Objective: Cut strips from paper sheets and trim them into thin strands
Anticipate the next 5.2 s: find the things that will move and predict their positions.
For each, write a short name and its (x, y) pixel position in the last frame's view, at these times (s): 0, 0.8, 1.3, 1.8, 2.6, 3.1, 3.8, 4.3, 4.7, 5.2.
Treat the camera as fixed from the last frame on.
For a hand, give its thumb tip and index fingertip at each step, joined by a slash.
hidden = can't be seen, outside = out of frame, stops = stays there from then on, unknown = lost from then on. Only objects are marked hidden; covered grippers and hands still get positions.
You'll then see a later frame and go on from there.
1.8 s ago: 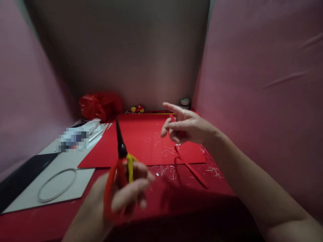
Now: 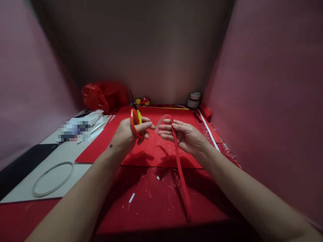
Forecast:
orange and yellow scissors: (135, 114) (155, 125) (139, 123) (138, 123) (130, 123) (124, 125) (126, 124) (133, 122) (138, 125) (139, 126)
red corrugated paper strip: (177, 151) (174, 123) (165, 122) (163, 121) (158, 120) (152, 124) (155, 124) (155, 127) (159, 131) (157, 132)
left hand: (152, 123)/(150, 122) (165, 140)/(160, 137) (144, 137)/(142, 135) (142, 138)/(137, 136) (132, 138)/(128, 137) (119, 137)/(118, 138) (126, 139)/(125, 139) (134, 139)/(134, 137) (139, 141)/(139, 140) (136, 142)/(134, 141)
right hand: (172, 125)/(167, 121) (193, 100)/(193, 95) (195, 100)/(193, 98) (193, 102)/(191, 100) (191, 104)/(192, 103) (184, 111)/(187, 110) (190, 108)/(189, 108) (177, 118)/(177, 118) (164, 135)/(161, 134) (166, 131)/(168, 129)

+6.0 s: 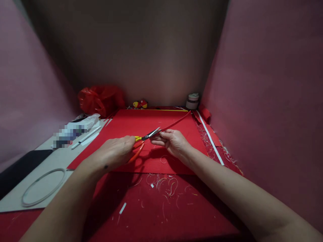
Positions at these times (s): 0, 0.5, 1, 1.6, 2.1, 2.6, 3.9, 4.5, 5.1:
orange and yellow scissors: (142, 139) (143, 139) (144, 140) (141, 136) (143, 139) (145, 138) (148, 140) (142, 124) (140, 124)
left hand: (134, 149)/(132, 151) (134, 149)/(133, 151) (135, 148)/(133, 152) (133, 147)/(131, 150) (133, 148)/(132, 152) (137, 150)/(134, 150) (137, 149)/(136, 151) (147, 137)/(146, 133) (138, 135)/(135, 133)
right hand: (159, 134)/(160, 133) (159, 136)/(158, 134) (160, 136)/(159, 135) (159, 133)/(161, 134) (159, 132)/(158, 132) (160, 132)/(161, 131) (159, 134)/(160, 133) (157, 135)/(158, 133) (161, 131)/(167, 131)

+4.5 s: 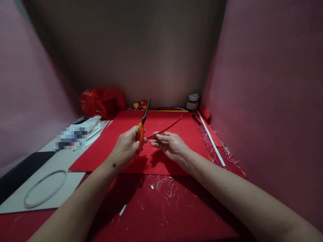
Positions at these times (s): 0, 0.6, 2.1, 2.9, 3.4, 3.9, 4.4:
orange and yellow scissors: (142, 125) (140, 126) (144, 137) stops
red corrugated paper strip: (158, 132) (159, 130) (162, 130) (163, 130) (164, 127) (161, 128) (159, 130)
left hand: (147, 138)/(146, 134) (138, 136)/(135, 134) (138, 147)/(136, 145) (138, 148)/(137, 147) (137, 148)/(136, 148) stops
right hand: (157, 135)/(158, 134) (161, 132)/(166, 132) (162, 132)/(164, 131) (160, 134)/(160, 133) (163, 133)/(165, 130) (164, 127)/(167, 128) (163, 130)/(163, 130)

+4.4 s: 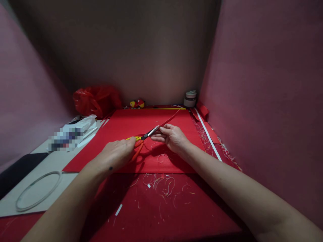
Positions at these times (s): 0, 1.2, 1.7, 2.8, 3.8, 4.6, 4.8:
orange and yellow scissors: (142, 138) (143, 139) (143, 127) (140, 128) (140, 129) (145, 136) (145, 137)
red corrugated paper strip: (155, 128) (149, 135) (148, 136) (144, 137) (142, 133) (135, 135) (135, 135)
left hand: (135, 147)/(132, 149) (136, 148)/(136, 149) (146, 139)/(144, 138) (144, 143)/(142, 142) (136, 140)/(133, 139) (139, 147)/(136, 147) (140, 147)/(136, 147)
right hand: (159, 128)/(159, 128) (157, 132)/(159, 130) (153, 135)/(155, 135) (162, 126)/(166, 125) (163, 124)/(167, 124) (161, 126)/(164, 126) (160, 126)/(162, 127)

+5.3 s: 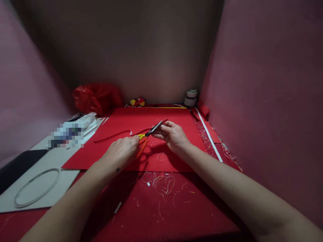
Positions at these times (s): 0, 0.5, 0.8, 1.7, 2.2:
orange and yellow scissors: (145, 136) (146, 136) (145, 137) (133, 123) (138, 122)
red corrugated paper strip: (132, 132) (131, 130) (130, 129) (138, 129) (144, 133)
left hand: (141, 145)/(138, 146) (143, 149)/(139, 148) (138, 146)/(137, 149) (140, 135)/(138, 135) (146, 136)/(147, 128)

